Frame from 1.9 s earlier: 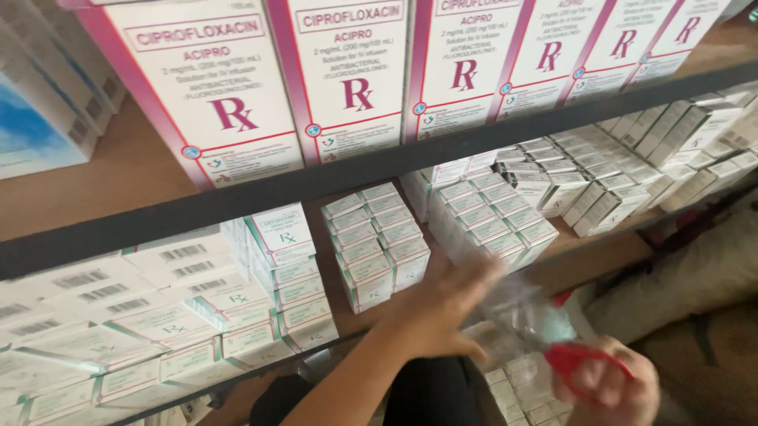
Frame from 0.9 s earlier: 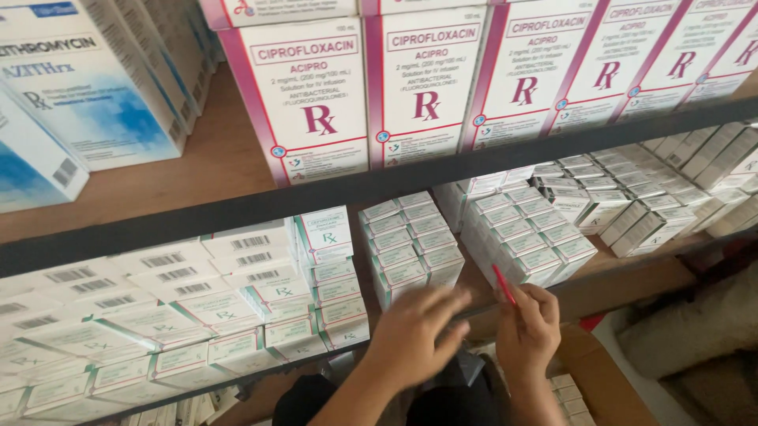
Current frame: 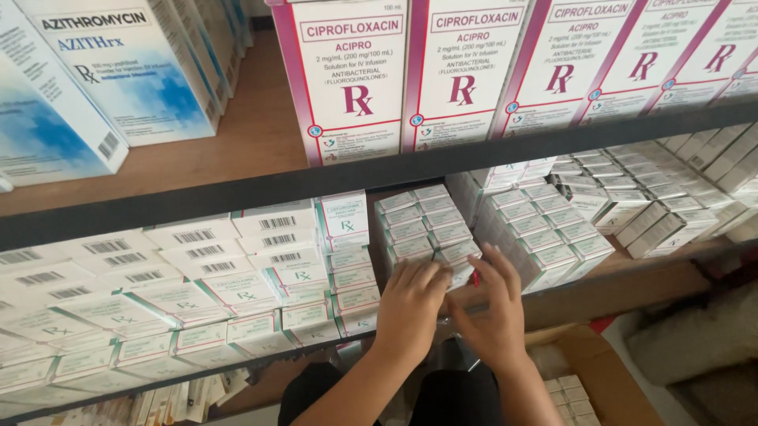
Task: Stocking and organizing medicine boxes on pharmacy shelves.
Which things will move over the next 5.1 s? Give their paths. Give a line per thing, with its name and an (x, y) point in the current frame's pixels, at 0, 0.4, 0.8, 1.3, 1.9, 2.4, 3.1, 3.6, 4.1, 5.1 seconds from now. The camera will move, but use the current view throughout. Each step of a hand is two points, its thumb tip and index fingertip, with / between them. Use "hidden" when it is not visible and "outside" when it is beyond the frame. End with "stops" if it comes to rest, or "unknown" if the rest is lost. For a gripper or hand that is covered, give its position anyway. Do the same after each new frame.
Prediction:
small white and green medicine box: (415, 260) (386, 232) (346, 234) (350, 236) hidden hidden hidden hidden hidden hidden
small white and green medicine box: (458, 260) (459, 263) (459, 267) (454, 276) (356, 238) hidden hidden hidden hidden hidden
small white and green medicine box: (450, 235) (450, 235) (450, 235) (450, 235) (450, 235) (446, 241) (430, 227) (350, 202) (348, 210) hidden
small white and green medicine box: (443, 219) (443, 219) (443, 219) (443, 219) (443, 219) (443, 219) (443, 219) (443, 219) (445, 239) (376, 213)
left hand: (439, 293)/(446, 270) (416, 274)/(423, 242) (386, 288)/(375, 231) (387, 307)/(371, 248) (372, 311)/(360, 266) (385, 285)/(384, 232) (381, 291)/(371, 247) (392, 284)/(387, 237) (391, 280)/(386, 234) (387, 283)/(367, 239)
right hand: (456, 296)/(477, 257) (410, 252)/(416, 220) (372, 239)/(369, 207) (471, 288)/(462, 258) (367, 258)/(367, 224) (438, 249)/(443, 211) (447, 191)/(447, 175) (376, 176)/(370, 173) (457, 267)/(451, 221) (379, 161)/(380, 136)

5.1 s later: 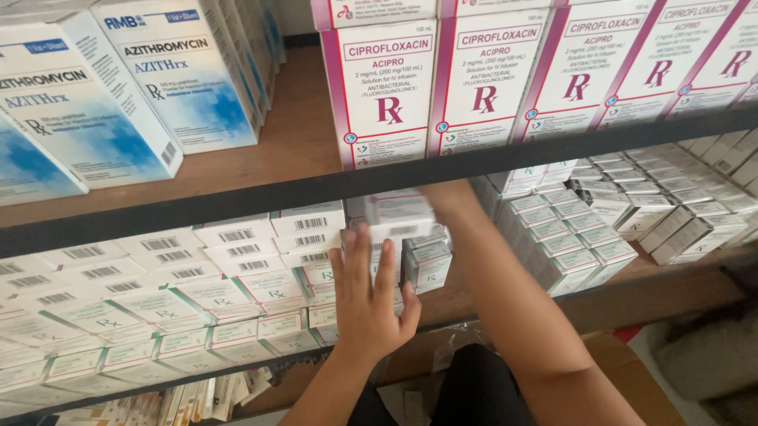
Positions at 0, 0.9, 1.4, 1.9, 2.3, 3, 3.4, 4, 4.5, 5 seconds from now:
small white and green medicine box: (398, 217) (375, 255) stops
small white and green medicine box: (431, 264) (432, 268) (450, 210) (385, 206) (376, 239) stops
small white and green medicine box: (424, 240) (424, 240) (424, 240) (424, 240) (424, 240) (424, 240) (424, 240) (445, 273) (395, 296) (396, 290)
left hand: (407, 285)/(389, 242) (404, 264)/(401, 222) (367, 239)/(342, 205) (383, 240)/(342, 199) (376, 234)/(353, 199) (374, 231)/(368, 203) (364, 245)/(350, 210) (356, 280)/(350, 255) (359, 320)/(336, 282) (383, 331)/(364, 296)
right hand: (399, 166)/(400, 141) (451, 280)/(437, 253) (459, 145)/(466, 119) (408, 137)/(403, 122) (443, 190)/(419, 146) (402, 199)/(391, 164) (422, 209)/(433, 166) (455, 289)/(441, 253) (405, 303)/(421, 255) (417, 300)/(436, 262)

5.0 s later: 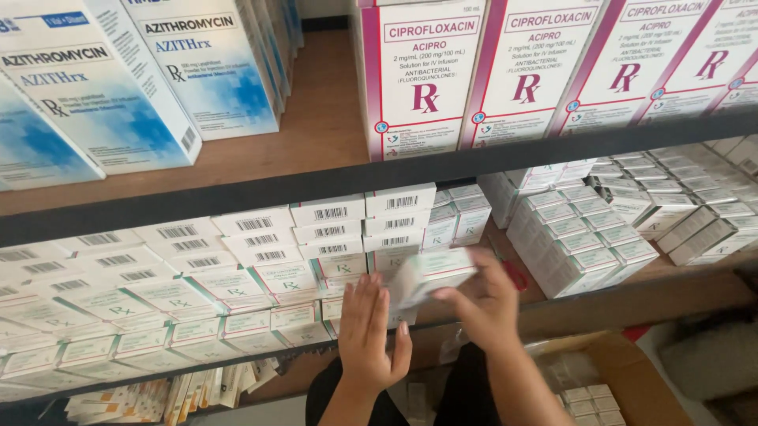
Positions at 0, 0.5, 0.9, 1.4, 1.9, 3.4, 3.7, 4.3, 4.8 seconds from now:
small white and green medicine box: (432, 277) (448, 281) (438, 273) (442, 270) (441, 272) (438, 273) stops
small white and green medicine box: (439, 225) (439, 225) (439, 225) (441, 231) (434, 255) stops
small white and green medicine box: (441, 199) (441, 199) (441, 199) (441, 199) (441, 199) (461, 228) (456, 229) (435, 224) (435, 224)
small white and green medicine box: (465, 192) (465, 192) (465, 192) (465, 192) (465, 192) (465, 192) (465, 192) (460, 204) (434, 214)
left hand: (399, 322)/(382, 286) (410, 320)/(414, 304) (462, 326)/(456, 275) (454, 322)/(457, 278) (449, 320)/(456, 278) (448, 323)/(454, 277) stops
right hand: (434, 291)/(454, 253) (456, 294)/(465, 262) (473, 273)/(470, 239) (442, 254)/(435, 229) (446, 263)/(428, 240) (486, 230)/(454, 199) (460, 233)/(452, 207) (464, 215)/(463, 180) (445, 271)/(433, 210)

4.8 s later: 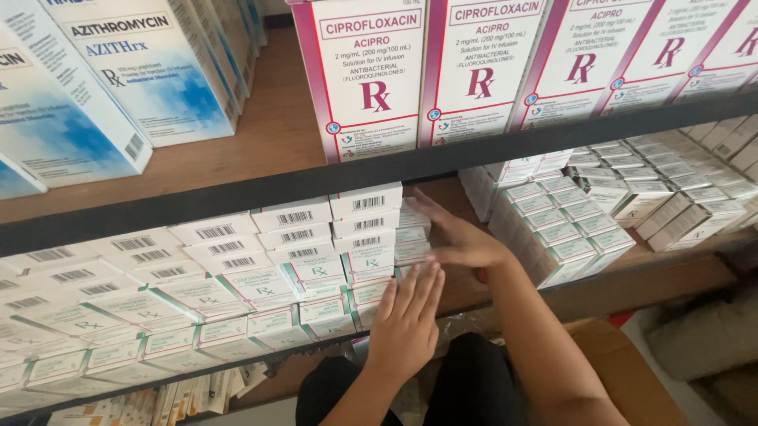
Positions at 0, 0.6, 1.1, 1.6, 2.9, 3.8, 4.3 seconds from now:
red-handled scissors: (481, 275) (481, 275) (481, 275) (481, 275) (481, 275) (496, 266) (504, 261)
small white and green medicine box: (412, 265) (417, 258) (409, 231) (405, 210) (380, 204) (397, 222) (397, 222)
small white and green medicine box: (412, 251) (412, 248) (408, 216) hidden hidden hidden hidden
left hand: (430, 317)/(434, 270) (429, 319)/(425, 269) (428, 316)/(421, 271) (427, 317)/(422, 276) (434, 318)/(435, 306) (443, 318)/(444, 307) (464, 304)/(458, 273)
right hand: (425, 262)/(411, 202) (408, 278)/(422, 220) (397, 252)/(413, 204) (391, 243)/(407, 185) (407, 195)/(395, 198) (433, 210)/(438, 196) (475, 277)/(476, 270)

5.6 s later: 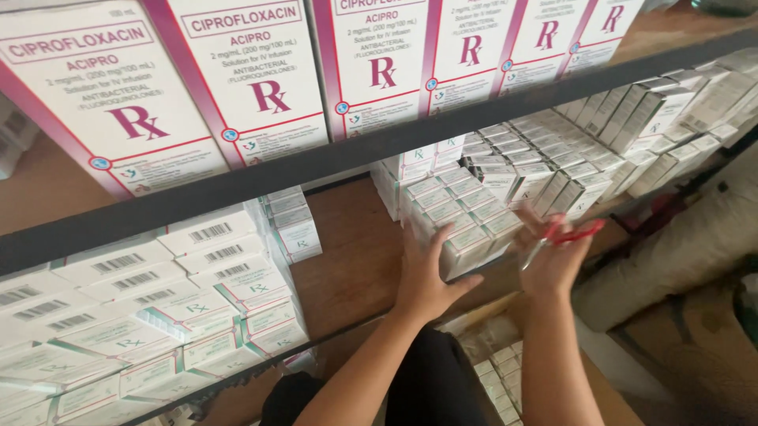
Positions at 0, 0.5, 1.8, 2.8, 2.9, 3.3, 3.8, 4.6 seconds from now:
red-handled scissors: (557, 235) (473, 255) (423, 299) (382, 297) (384, 296) (384, 290) (385, 293) (397, 279)
bundle of white and green medicine boxes: (459, 220) (399, 237) (392, 238) (395, 238) (398, 238) (394, 235) (390, 236) (394, 232)
left hand: (480, 280)/(450, 221) (397, 273)/(382, 248) (393, 301)/(396, 286) (394, 303)/(394, 294) (392, 305)/(393, 297) (383, 306)/(387, 299) (376, 299)/(377, 296) (390, 301)/(389, 290)
right hand: (598, 229)/(556, 227) (507, 243)/(474, 252) (438, 311)/(443, 279) (397, 305)/(403, 290) (399, 295)/(406, 294) (399, 295)/(398, 293) (397, 298)/(394, 299) (403, 286)/(399, 283)

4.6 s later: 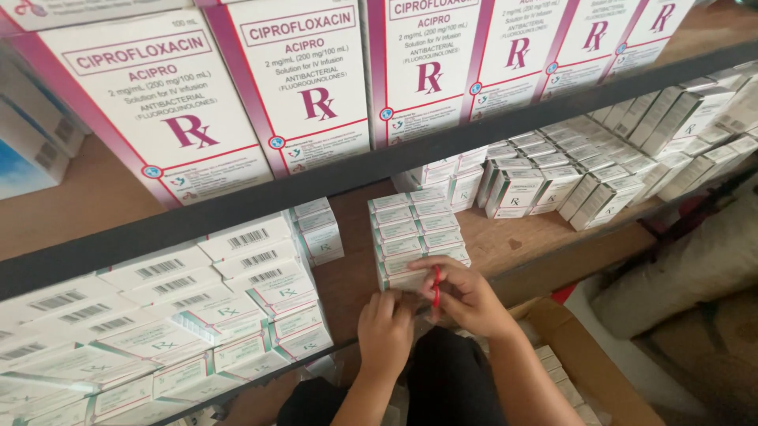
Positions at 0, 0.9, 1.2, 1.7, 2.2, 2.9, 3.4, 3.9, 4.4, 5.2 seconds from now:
red-handled scissors: (436, 291) (430, 294) (433, 293) (432, 292) (423, 292) (509, 252) (481, 250) hidden hidden hidden
bundle of white and green medicine boxes: (417, 238) (410, 244) (411, 246) (408, 246) (408, 244) (413, 249) (414, 246) (424, 248) (427, 241) (438, 242)
clear plastic wrapper: hidden hidden hidden (414, 311) (404, 305) hidden hidden (472, 289) (654, 250) hidden
left hand: (414, 308)/(413, 297) (404, 308)/(404, 307) (403, 308)/(402, 307) (400, 303)/(400, 303) (392, 300)/(395, 300) (422, 296)/(360, 252) (415, 294)/(371, 245) (447, 295)/(384, 225) (445, 285)/(384, 224) (448, 290)/(384, 231)
right hand: (428, 293)/(423, 290) (420, 307)/(427, 297) (427, 292)/(432, 301) (424, 288)/(429, 300) (418, 294)/(416, 297) (527, 254)/(512, 249) (477, 261)/(490, 258) (470, 292)/(476, 269) (724, 287)/(725, 274) (452, 297)/(480, 231)

